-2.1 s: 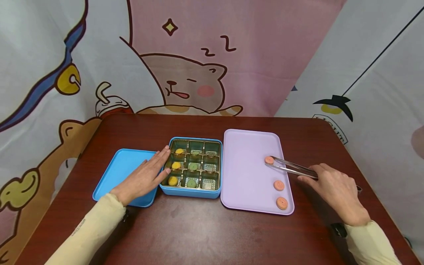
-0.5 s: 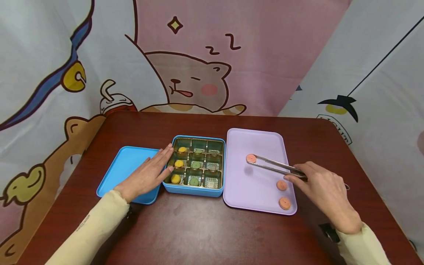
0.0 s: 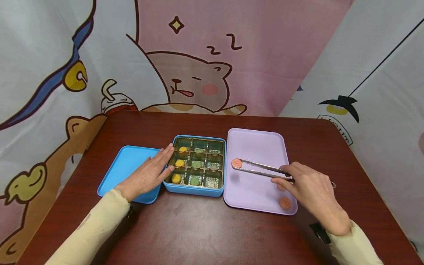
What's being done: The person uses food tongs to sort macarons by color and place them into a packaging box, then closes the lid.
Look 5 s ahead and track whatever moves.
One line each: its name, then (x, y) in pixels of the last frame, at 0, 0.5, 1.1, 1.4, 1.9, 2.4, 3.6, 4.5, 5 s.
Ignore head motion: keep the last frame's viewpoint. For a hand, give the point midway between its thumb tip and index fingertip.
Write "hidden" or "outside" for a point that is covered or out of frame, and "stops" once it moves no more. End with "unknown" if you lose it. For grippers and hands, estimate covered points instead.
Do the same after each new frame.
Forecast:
metal food tongs: (284, 174) (268, 177) (261, 179) (259, 179) (258, 180) (266, 178) (326, 185) (334, 189) (333, 189)
pink macaron: (237, 163) (222, 171) (216, 176) (214, 178) (213, 179) (214, 183) stops
right hand: (282, 178) (267, 180) (261, 183) (259, 184) (258, 183) (266, 181) (325, 189) (332, 194) (331, 194)

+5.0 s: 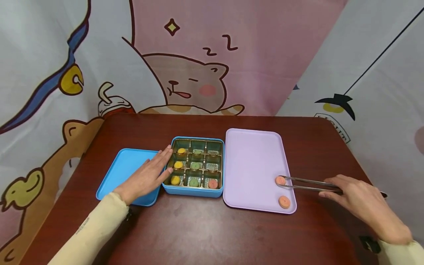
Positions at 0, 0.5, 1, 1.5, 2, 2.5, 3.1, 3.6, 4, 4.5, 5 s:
metal food tongs: (331, 187) (325, 180) (305, 172) (286, 166) (269, 162) (262, 161) (258, 160) (254, 161) (254, 161) (255, 161) (275, 165)
pink macaron: (280, 180) (274, 171) (256, 165) (238, 162) (223, 159) (218, 159) (215, 159) (213, 160) (213, 161) (213, 166) (213, 166)
right hand: (328, 192) (323, 185) (303, 178) (286, 170) (270, 165) (263, 164) (259, 164) (255, 164) (255, 164) (255, 165) (272, 169)

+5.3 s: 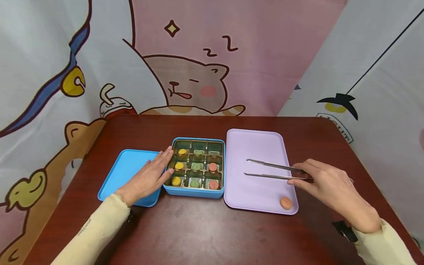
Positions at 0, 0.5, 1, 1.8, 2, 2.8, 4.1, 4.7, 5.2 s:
metal food tongs: (297, 174) (331, 192) (342, 206) (329, 191) (321, 187) (314, 184) (288, 165) (273, 156) (263, 151)
pink macaron: (286, 202) (286, 202) (286, 202) (278, 183) (273, 179) (267, 176) (244, 159) (230, 151) (221, 148)
right hand: (295, 179) (330, 196) (339, 209) (326, 195) (319, 191) (313, 188) (289, 170) (274, 160) (264, 155)

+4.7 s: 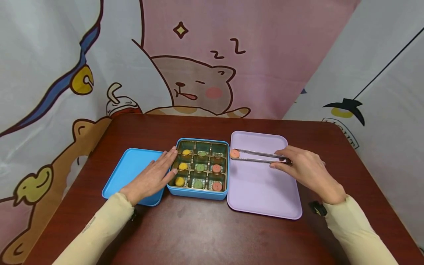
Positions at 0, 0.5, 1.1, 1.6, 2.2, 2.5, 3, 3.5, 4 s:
metal food tongs: (278, 159) (267, 155) (261, 152) (258, 151) (259, 151) (261, 153) (273, 158) (285, 162) (304, 167)
pink macaron: (235, 153) (226, 150) (221, 149) (220, 149) (219, 155) stops
right hand: (279, 163) (268, 158) (261, 155) (260, 154) (259, 154) (261, 156) (272, 160) (287, 166) (304, 171)

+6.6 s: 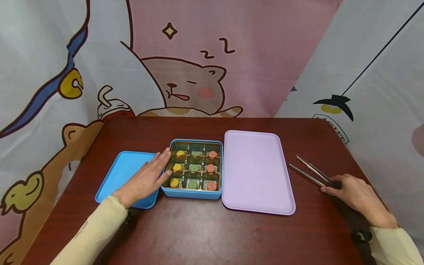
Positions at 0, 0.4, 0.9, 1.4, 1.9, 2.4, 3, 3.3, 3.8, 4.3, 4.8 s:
right hand: (333, 189) (333, 188) (329, 176) (298, 168) (258, 171) (232, 178) (224, 179) (224, 181) unknown

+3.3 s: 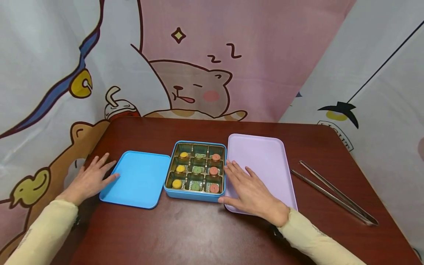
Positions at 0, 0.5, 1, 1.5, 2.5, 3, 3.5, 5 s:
blue square box lid: (136, 179) (135, 179) (131, 180) (127, 179) (124, 156) (157, 138) (186, 129) (204, 126)
left hand: (120, 169) (119, 170) (116, 164) (111, 158) (100, 138) (128, 122) (159, 115) (168, 133)

